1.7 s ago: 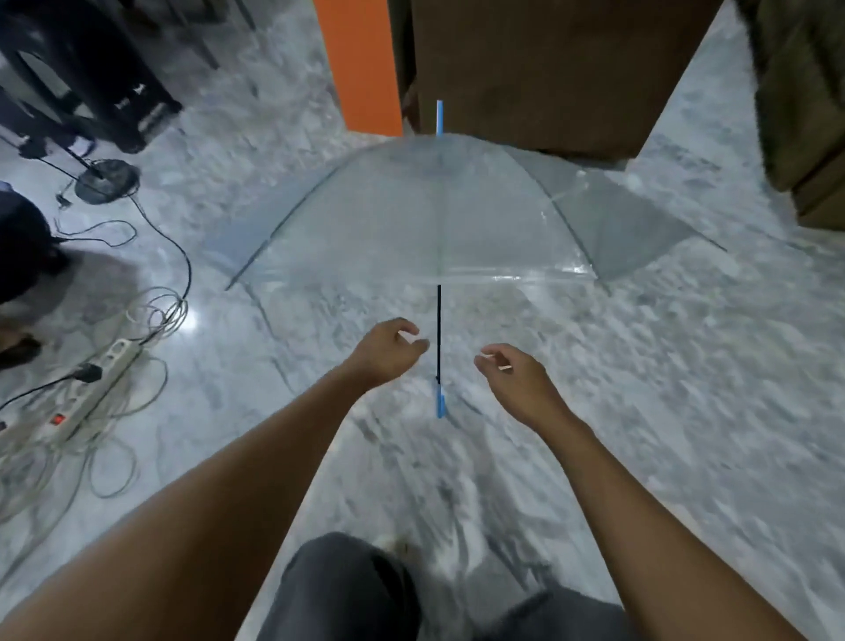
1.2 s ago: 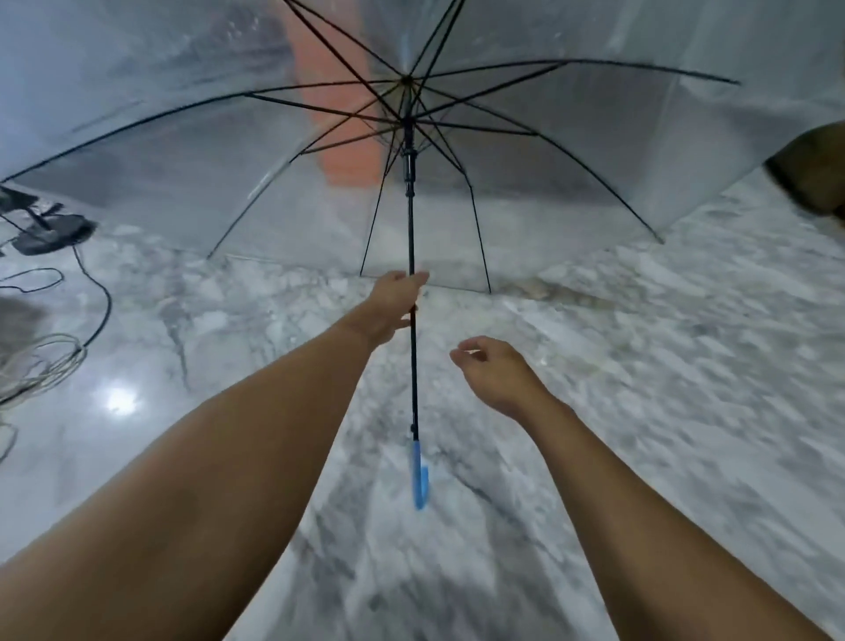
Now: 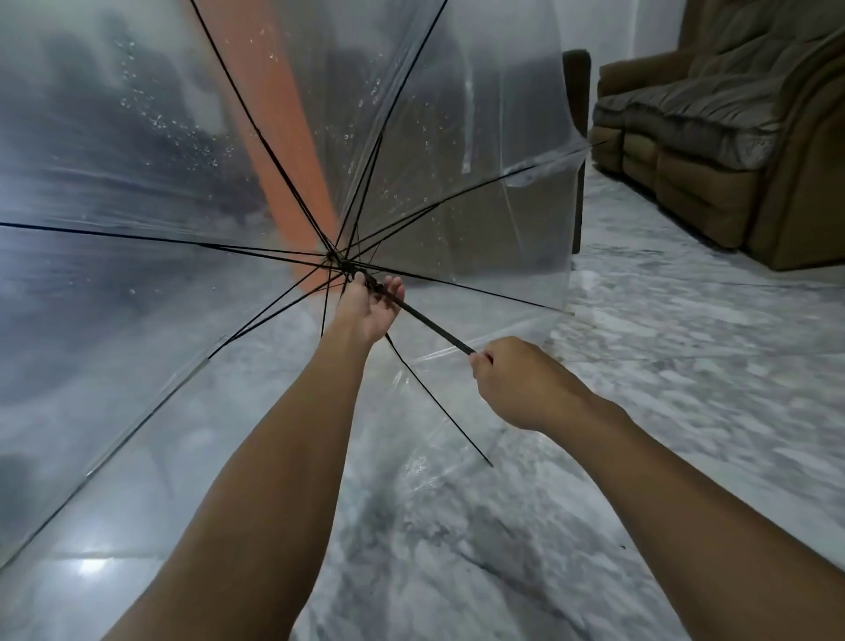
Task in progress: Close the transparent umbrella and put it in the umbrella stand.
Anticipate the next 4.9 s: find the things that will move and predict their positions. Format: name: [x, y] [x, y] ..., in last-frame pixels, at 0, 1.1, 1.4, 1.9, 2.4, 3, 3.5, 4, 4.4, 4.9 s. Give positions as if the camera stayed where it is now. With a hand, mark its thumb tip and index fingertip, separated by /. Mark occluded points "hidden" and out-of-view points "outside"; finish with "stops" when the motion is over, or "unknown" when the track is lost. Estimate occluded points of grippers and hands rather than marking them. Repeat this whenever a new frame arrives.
transparent umbrella with blue handle: [346, 264] [337, 250] [311, 250] [334, 221] [378, 174] [431, 206] [464, 225] [432, 318] [466, 302] outside
left hand: [362, 275]/[387, 280] [380, 273]/[385, 287] [353, 272]/[359, 283] [385, 259]/[383, 272] [424, 230]/[439, 255] [449, 247]/[469, 271] [469, 341]/[472, 348] [450, 353]/[441, 285] [467, 308]/[465, 295] outside
right hand: [479, 349]/[493, 382] [447, 361]/[452, 387] [475, 371]/[487, 409] [436, 353]/[434, 381] [451, 292]/[451, 340] [477, 300]/[477, 338] [527, 298]/[535, 327] [511, 326]/[567, 340] [534, 225]/[552, 186] outside

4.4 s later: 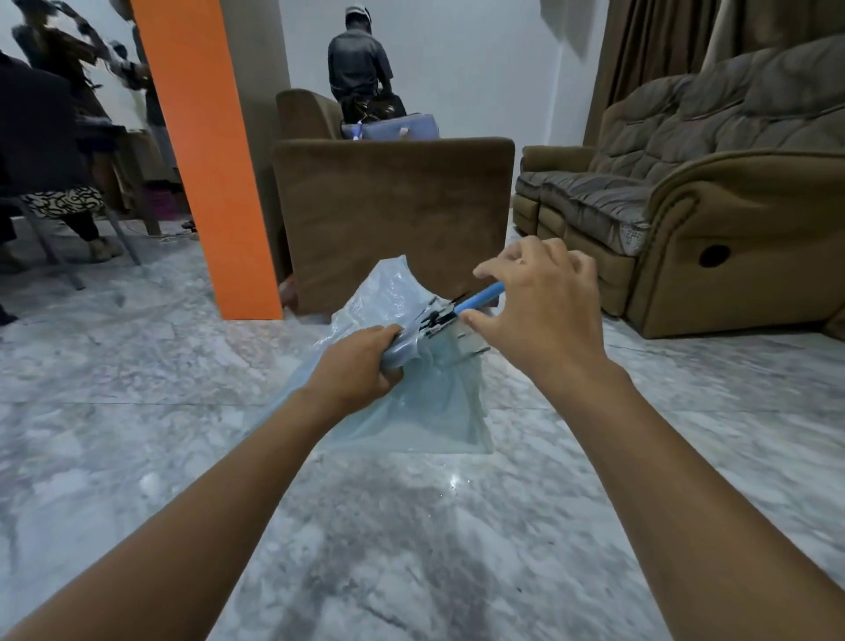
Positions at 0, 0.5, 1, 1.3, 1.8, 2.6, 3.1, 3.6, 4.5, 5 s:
transparent umbrella with blue handle: [396, 357] outside hidden hidden hidden hidden hidden hidden hidden hidden
left hand: [397, 362]/[396, 350] outside unknown
right hand: [460, 303]/[476, 270] outside unknown

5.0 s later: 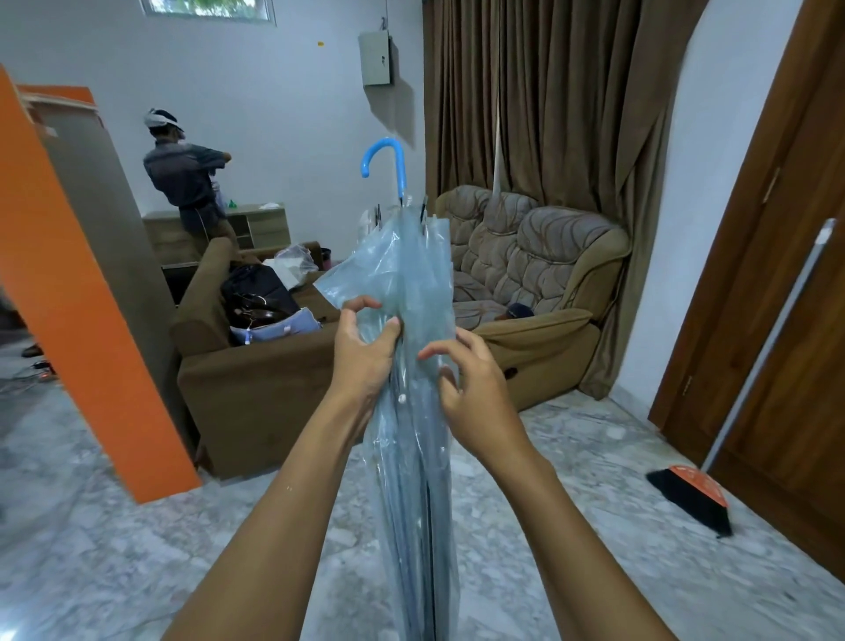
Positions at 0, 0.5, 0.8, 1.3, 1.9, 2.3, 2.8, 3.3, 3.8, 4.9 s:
left hand: [398, 317]/[384, 305] [404, 316]/[389, 305] [407, 319]/[396, 307] [402, 317]/[416, 313] [437, 328]/[407, 313] [419, 331]/[396, 315] [397, 326]/[373, 316] [397, 328]/[381, 307] [401, 317]/[393, 302] [423, 352]/[414, 309]
right hand: [445, 373]/[416, 360] [449, 369]/[434, 365] [415, 360]/[422, 358] [448, 333]/[453, 355] [449, 318]/[434, 345] [429, 326]/[429, 348] [468, 335]/[457, 342] [445, 333]/[437, 343] [436, 334]/[433, 339] [460, 335]/[452, 342]

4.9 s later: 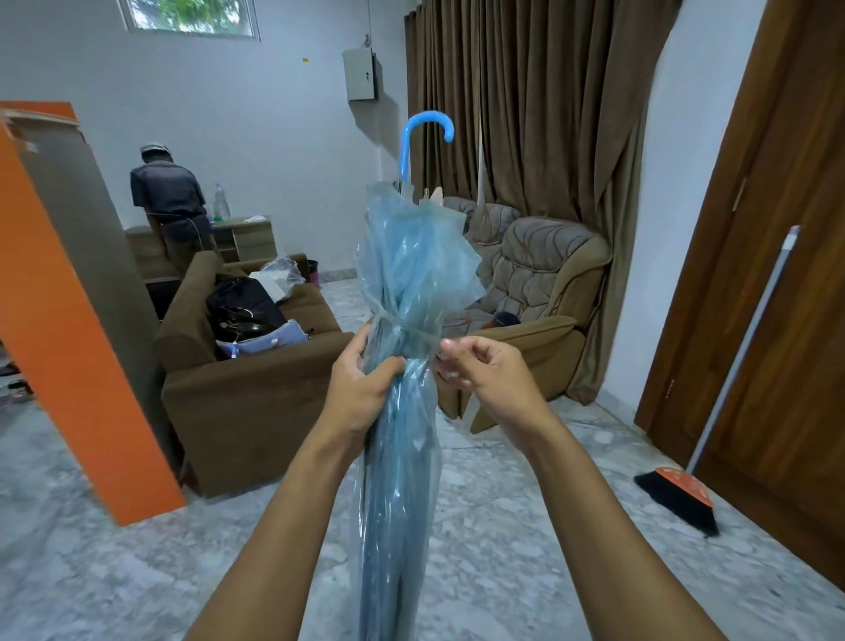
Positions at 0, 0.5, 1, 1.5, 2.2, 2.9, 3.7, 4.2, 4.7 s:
transparent umbrella with blue handle: [404, 390] [413, 388] [410, 387] [431, 388] [443, 388] [456, 407] [443, 419] [441, 411] [420, 412]
left hand: [408, 359]/[399, 318] [416, 357]/[405, 338] [439, 374]/[414, 327] [443, 360]/[443, 338] [431, 267]/[427, 282] [412, 297]/[391, 258] [401, 271]/[396, 241] [386, 299]/[380, 279] [363, 265]/[360, 271]
right hand: [444, 342]/[437, 349] [442, 334]/[445, 344] [441, 335]/[430, 337] [439, 331]/[431, 334] [433, 340]/[432, 348] [459, 343]/[452, 349] [453, 369]/[444, 375] [445, 352]/[437, 360] [424, 367]/[419, 371]

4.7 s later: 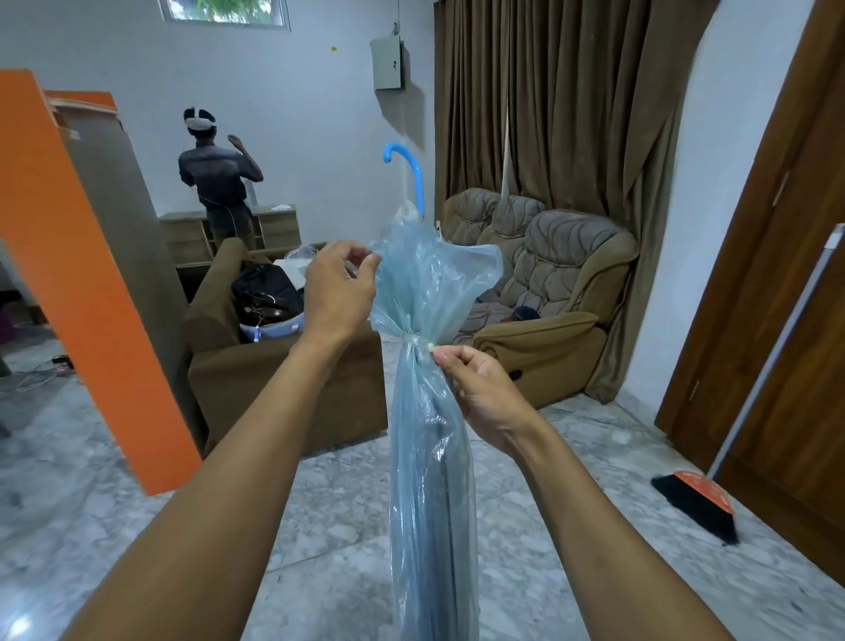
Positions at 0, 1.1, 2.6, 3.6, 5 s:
transparent umbrella with blue handle: [426, 397] [418, 395] [419, 354] [422, 339] [440, 378]
left hand: [376, 250]/[374, 256] [387, 264]/[365, 263] [449, 350]/[428, 324] [431, 315]/[426, 274] [444, 365]/[464, 338]
right hand: [432, 352]/[428, 357] [430, 343]/[427, 351] [441, 299]/[453, 324] [458, 296]/[454, 301] [467, 338]/[470, 337]

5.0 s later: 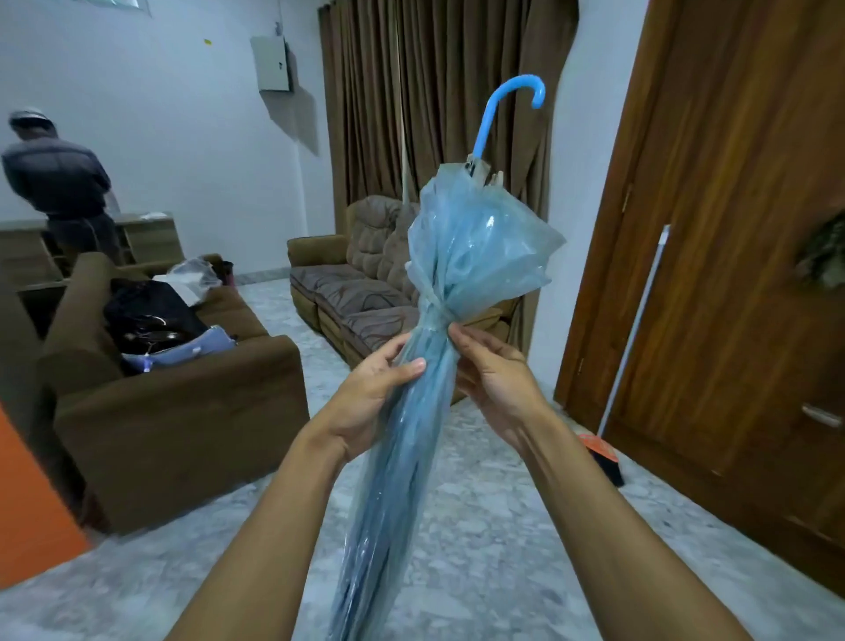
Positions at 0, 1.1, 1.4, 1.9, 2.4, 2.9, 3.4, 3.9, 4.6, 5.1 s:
transparent umbrella with blue handle: [422, 377] [770, 370] outside outside outside outside outside outside outside outside
left hand: [429, 364]/[440, 337] [799, 356]/[774, 327] outside outside outside outside outside outside outside outside
right hand: [448, 336]/[443, 337] [823, 328]/[795, 325] outside outside outside outside outside outside outside outside

